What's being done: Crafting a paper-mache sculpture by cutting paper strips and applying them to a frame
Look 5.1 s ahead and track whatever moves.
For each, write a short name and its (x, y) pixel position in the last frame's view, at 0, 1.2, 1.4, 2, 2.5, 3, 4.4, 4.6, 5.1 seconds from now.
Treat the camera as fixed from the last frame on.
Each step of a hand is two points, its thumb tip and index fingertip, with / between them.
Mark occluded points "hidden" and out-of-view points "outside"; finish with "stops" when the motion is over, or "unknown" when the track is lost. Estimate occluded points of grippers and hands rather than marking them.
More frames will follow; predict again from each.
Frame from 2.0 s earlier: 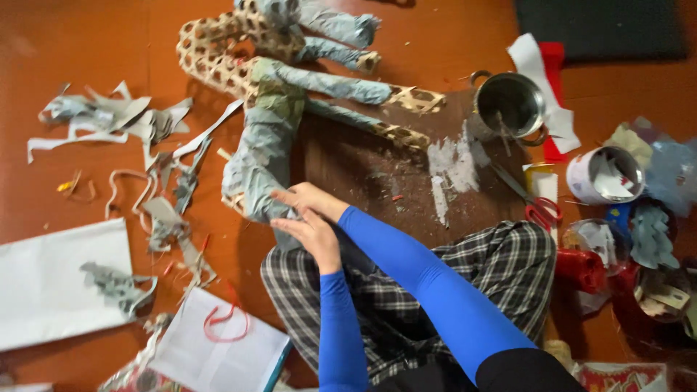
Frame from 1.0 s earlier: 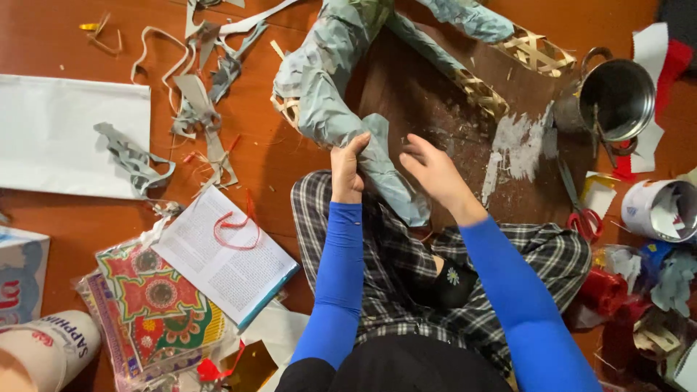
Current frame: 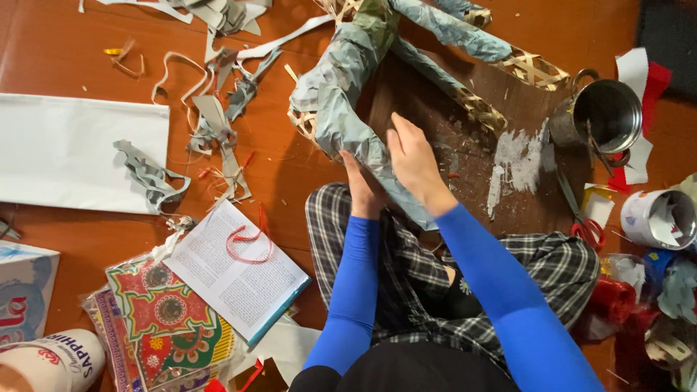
paper-covered bamboo horse frame: (346, 68) (189, 31) (142, 12) (124, 22) stops
printed booklet with teal edge: (236, 270) (236, 270) (236, 270) (211, 251) (177, 262) hidden hidden hidden hidden
left hand: (337, 151)/(375, 135) (234, 104)/(239, 96) (182, 68)/(189, 64) (263, 204)/(248, 191) (224, 206)/(207, 197) (375, 199)/(369, 193) (490, 312)/(514, 301) (486, 309)/(510, 299) (482, 309)/(504, 297)
right hand: (386, 134)/(387, 117) (468, 200)/(466, 189) (455, 202)/(452, 190) (437, 218)/(440, 203) (445, 230)/(446, 214) (549, 262)/(556, 253) outside outside outside

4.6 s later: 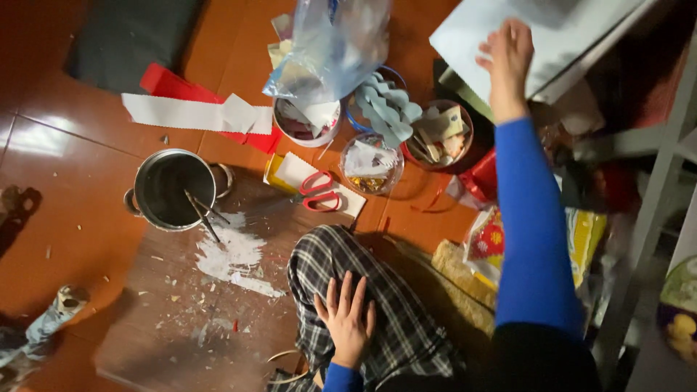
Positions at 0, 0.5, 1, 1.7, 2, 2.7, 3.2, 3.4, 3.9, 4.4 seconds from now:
folded stack of red-and-white paper: hidden outside outside hidden hidden outside (165, 389) (181, 350) (197, 329) (210, 331)
left hand: (373, 303)/(363, 278) (374, 302)/(363, 279) (385, 297)/(375, 275) (297, 309)/(281, 299) (229, 381)/(225, 374) outside/(220, 377) (224, 369)/(209, 358) (255, 326)/(249, 325) (239, 375)/(225, 371) outside
right hand: (504, 24)/(502, 19) outside outside unknown

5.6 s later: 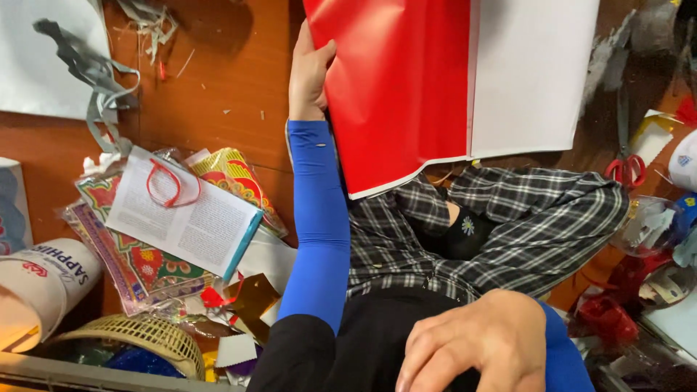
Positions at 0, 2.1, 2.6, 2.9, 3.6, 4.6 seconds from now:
folded stack of red-and-white paper: (468, 76) (456, 85) (457, 87) (457, 87) (458, 86) (488, 77)
left hand: (332, 46)/(324, 12) (314, 11)/(335, 12) (314, 29)/(335, 27) (313, 29)/(339, 24) (314, 30)/(333, 21) (368, 142)/(343, 96)
right hand: outside (378, 182)/(366, 173) (376, 189)/(393, 191) (375, 194)/(362, 168) (378, 194)/(375, 177) (373, 196)/(390, 194)

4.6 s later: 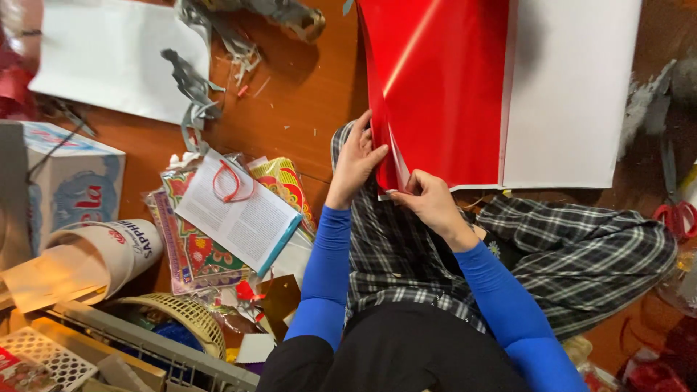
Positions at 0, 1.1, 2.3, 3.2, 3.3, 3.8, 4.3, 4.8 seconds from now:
folded stack of red-and-white paper: (503, 93) (463, 74) (504, 56) (491, 109) (483, 108) (525, 103) (545, 77) (550, 88)
folded red sheet with white back: hidden hidden (225, 80) (221, 134) stops
left hand: (389, 149)/(369, 108) (479, 137)/(455, 119) (200, 178)/(193, 164) (357, 129)/(338, 112) (390, 110)/(360, 90) (549, 114)/(572, 92) (597, 119)/(586, 103) (592, 114)/(588, 89)
right hand: (390, 198)/(407, 199) (560, 157)/(582, 144) (561, 161)/(600, 112) (532, 166)/(536, 142) (515, 167)/(526, 141) (470, 175)/(481, 150) (476, 211)/(476, 213) (555, 127)/(598, 111)

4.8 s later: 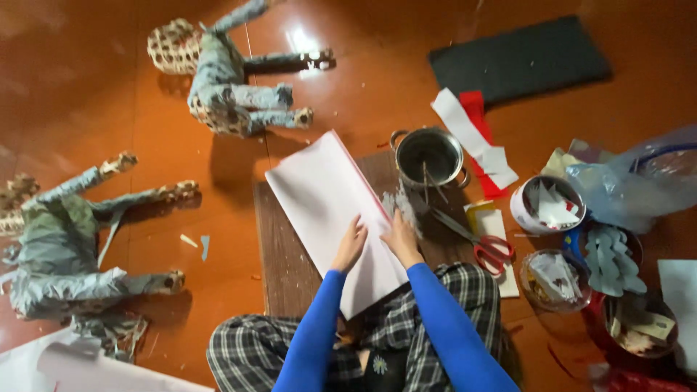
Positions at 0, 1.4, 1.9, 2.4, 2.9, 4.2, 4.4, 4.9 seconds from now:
folded stack of red-and-white paper: (343, 223) (296, 212) (511, 214) outside outside hidden hidden hidden
folded red sheet with white back: (120, 373) hidden hidden hidden hidden outside outside outside
left hand: (364, 226)/(357, 213) (294, 281)/(294, 274) (444, 289)/(443, 266) (473, 312)/(470, 294) (331, 294)/(334, 291) outside outside outside
right hand: (380, 236)/(395, 211) (375, 295)/(376, 273) (551, 387)/(577, 332) outside (676, 288)/(678, 280) (415, 295)/(413, 284) (414, 294)/(410, 283) (492, 279)/(487, 260)

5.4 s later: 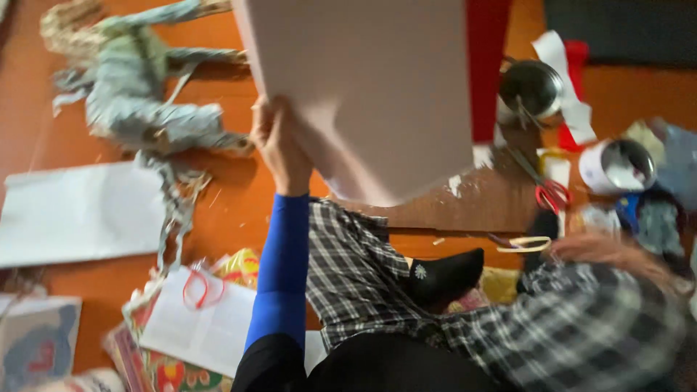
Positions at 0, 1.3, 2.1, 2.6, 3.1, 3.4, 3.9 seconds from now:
folded red sheet with white back: (370, 87) (353, 163) (330, 129) (331, 143) (341, 141) (339, 136) (337, 124)
left hand: (281, 103)/(279, 93) (290, 234)/(283, 222) (370, 199)/(377, 201) (242, 136)/(244, 133) (283, 221)/(272, 227) (279, 218)/(271, 222) (280, 212)/(275, 213)
right hand: (677, 300)/(676, 278) (436, 152)/(441, 145) (395, 161)/(395, 143) (432, 209)/(441, 204) (430, 204)/(440, 204) (422, 187)/(432, 189) (426, 177)/(433, 170)

